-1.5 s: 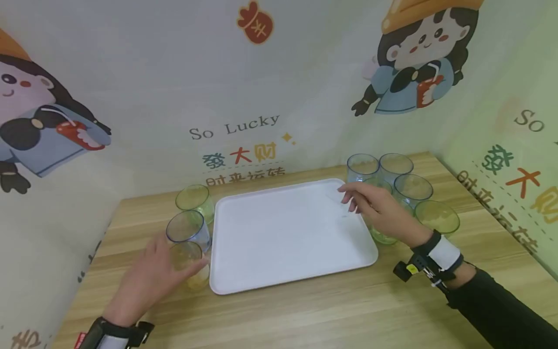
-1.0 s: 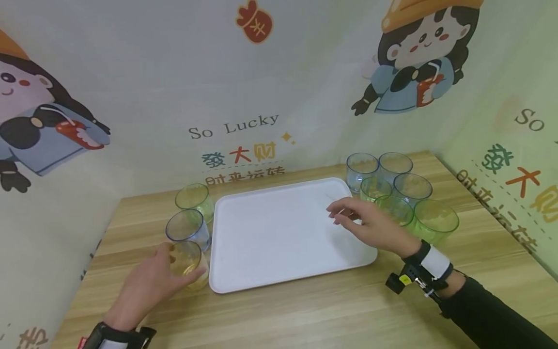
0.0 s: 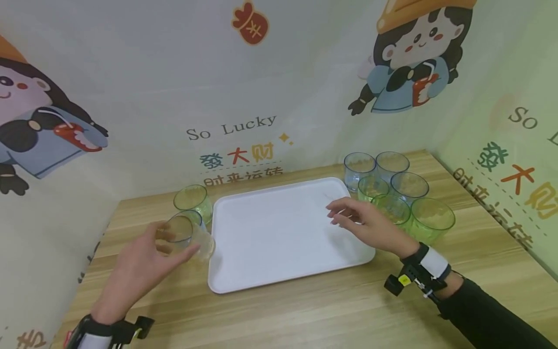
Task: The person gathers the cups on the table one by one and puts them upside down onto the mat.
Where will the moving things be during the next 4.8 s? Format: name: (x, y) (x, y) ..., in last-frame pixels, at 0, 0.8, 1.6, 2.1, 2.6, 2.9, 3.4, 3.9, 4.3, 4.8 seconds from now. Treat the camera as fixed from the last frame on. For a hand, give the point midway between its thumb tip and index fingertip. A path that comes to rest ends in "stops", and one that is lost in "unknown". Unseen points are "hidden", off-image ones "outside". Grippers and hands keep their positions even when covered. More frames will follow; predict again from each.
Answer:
yellow translucent cup: (189, 238) (214, 219) (230, 208) (237, 203) (247, 200) (255, 197) (270, 196) (286, 195) (296, 197) (305, 200)
left hand: (186, 231) (197, 210) (213, 201) (221, 198) (230, 194) (238, 190) (255, 191) (268, 189) (277, 190) (284, 192)
right hand: (321, 212) (328, 189) (335, 185) (333, 186) (331, 184) (326, 185) (320, 187) (313, 187) (308, 187) (300, 188)

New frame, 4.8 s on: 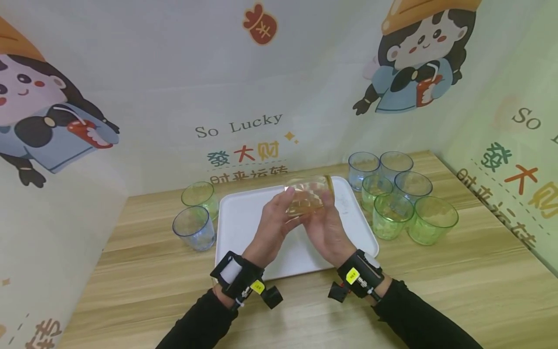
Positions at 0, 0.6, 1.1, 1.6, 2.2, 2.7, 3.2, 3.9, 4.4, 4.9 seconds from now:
yellow translucent cup: (310, 196) (309, 196) (310, 195) (309, 194) (313, 192) (317, 187) (321, 183) (325, 182) stops
left hand: (289, 188) (289, 188) (288, 188) (287, 190) (281, 192) (270, 196) (255, 198) (251, 206) (252, 212) (253, 215)
right hand: (305, 185) (304, 182) (305, 184) (307, 183) (310, 179) (315, 173) stops

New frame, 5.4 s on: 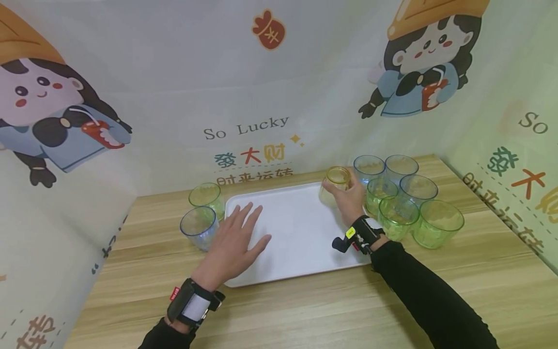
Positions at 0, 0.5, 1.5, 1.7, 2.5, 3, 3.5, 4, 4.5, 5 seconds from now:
right hand: (320, 175) (323, 176) (323, 172) (323, 168) (315, 167) (306, 194) (308, 208) (309, 215) (310, 219) (311, 221)

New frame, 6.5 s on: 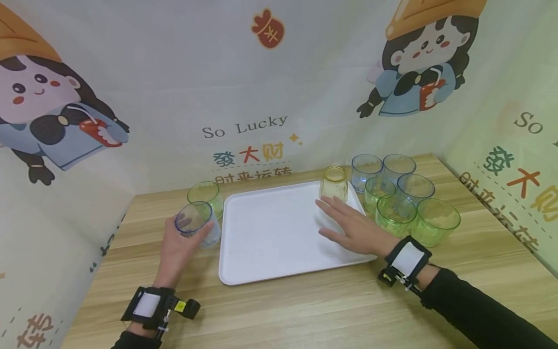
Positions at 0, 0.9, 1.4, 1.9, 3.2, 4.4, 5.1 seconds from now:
blue translucent cup: (199, 224) (201, 221) (206, 218) (220, 212) (234, 203) (262, 196) (288, 196)
left hand: (195, 215) (197, 213) (200, 210) (204, 207) (217, 193) (244, 187) (266, 187)
right hand: (310, 213) (311, 212) (312, 210) (315, 203) (319, 195) (321, 192) (308, 190)

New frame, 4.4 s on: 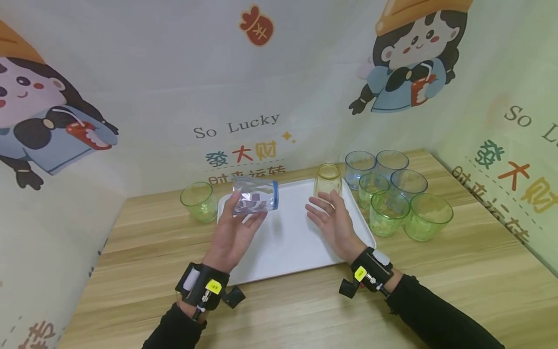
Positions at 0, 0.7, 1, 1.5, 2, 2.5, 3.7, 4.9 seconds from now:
blue translucent cup: (255, 196) (281, 195) (290, 196) (295, 197) (295, 199) (295, 200) (301, 193) (298, 189)
left hand: (237, 187) (260, 187) (267, 188) (273, 190) (272, 191) (270, 196) (214, 204) (195, 209)
right hand: (316, 190) (302, 189) (296, 185) (290, 189) (289, 191) (289, 192) (292, 189) (286, 184)

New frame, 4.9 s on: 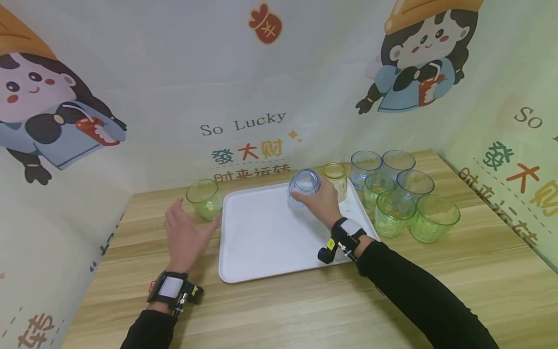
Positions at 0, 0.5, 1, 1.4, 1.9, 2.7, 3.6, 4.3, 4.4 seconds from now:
right hand: (291, 183) (290, 183) (289, 183) (288, 183) (288, 184) (289, 180) (296, 178) (300, 197) (301, 199)

